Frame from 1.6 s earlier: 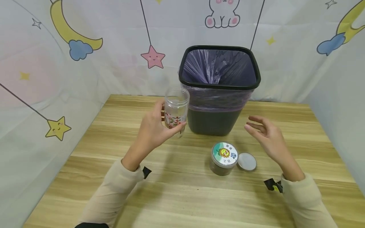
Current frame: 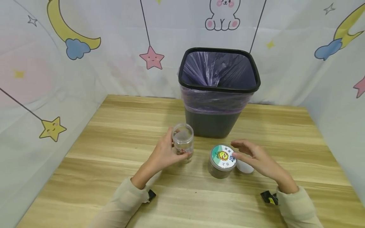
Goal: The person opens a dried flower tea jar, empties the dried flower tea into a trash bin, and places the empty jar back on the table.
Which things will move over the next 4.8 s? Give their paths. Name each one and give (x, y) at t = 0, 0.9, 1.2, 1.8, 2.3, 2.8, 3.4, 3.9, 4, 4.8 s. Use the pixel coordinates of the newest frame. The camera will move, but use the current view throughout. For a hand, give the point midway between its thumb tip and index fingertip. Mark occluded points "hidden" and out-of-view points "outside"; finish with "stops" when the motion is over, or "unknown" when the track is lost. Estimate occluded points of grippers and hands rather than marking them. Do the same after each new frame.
left hand: (182, 140) (181, 140) (181, 139) (181, 139) (175, 138) (170, 142) (186, 145) (218, 157) stops
right hand: (229, 147) (230, 145) (229, 146) (227, 154) (224, 158) (222, 157) (219, 159) (219, 161) stops

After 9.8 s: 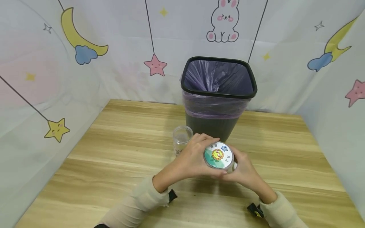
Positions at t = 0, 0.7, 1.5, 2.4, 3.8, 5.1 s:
wide clear flower tea jar: (222, 165) (221, 165) (222, 164) (233, 155) (251, 153) (252, 155)
round lid with sunflower sticker: (218, 156) (217, 155) (218, 154) (219, 152) (224, 166) (224, 168)
left hand: (218, 156) (218, 155) (217, 154) (219, 153) (221, 166) (221, 168)
right hand: (214, 159) (214, 158) (215, 158) (227, 154) (245, 149) (246, 151)

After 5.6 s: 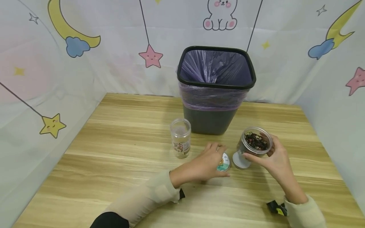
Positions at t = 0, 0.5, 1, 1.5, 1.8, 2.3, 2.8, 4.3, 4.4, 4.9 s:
wide clear flower tea jar: (254, 146) (255, 147) (256, 147) (257, 147) (258, 147) (258, 146) (259, 143) (284, 106) (288, 98) (284, 74)
left hand: (225, 159) (228, 141) (209, 107) (187, 77) (186, 76) (188, 76) (191, 74) (189, 73) stops
right hand: (248, 143) (249, 143) (250, 143) (252, 143) (253, 143) (252, 142) (253, 140) (276, 104) (279, 97) (275, 73)

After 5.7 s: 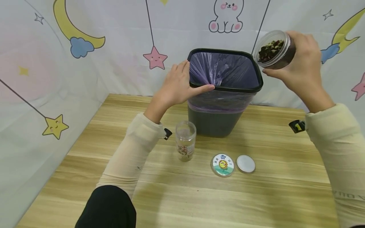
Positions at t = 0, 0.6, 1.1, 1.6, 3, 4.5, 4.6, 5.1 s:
wide clear flower tea jar: (276, 51) (260, 52) (260, 54) (260, 56) (262, 52) stops
right hand: (268, 55) (257, 55) (257, 57) (257, 57) (262, 52) (264, 50) stops

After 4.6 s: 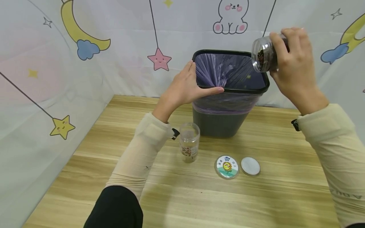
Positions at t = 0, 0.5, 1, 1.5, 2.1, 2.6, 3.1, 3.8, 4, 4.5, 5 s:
wide clear flower tea jar: (269, 53) (269, 52) (269, 52) (271, 52) (273, 49) (272, 47) (271, 46) (269, 48) stops
right hand: (268, 51) (269, 49) (268, 48) (271, 45) (273, 42) (273, 38) (272, 37) (270, 40) stops

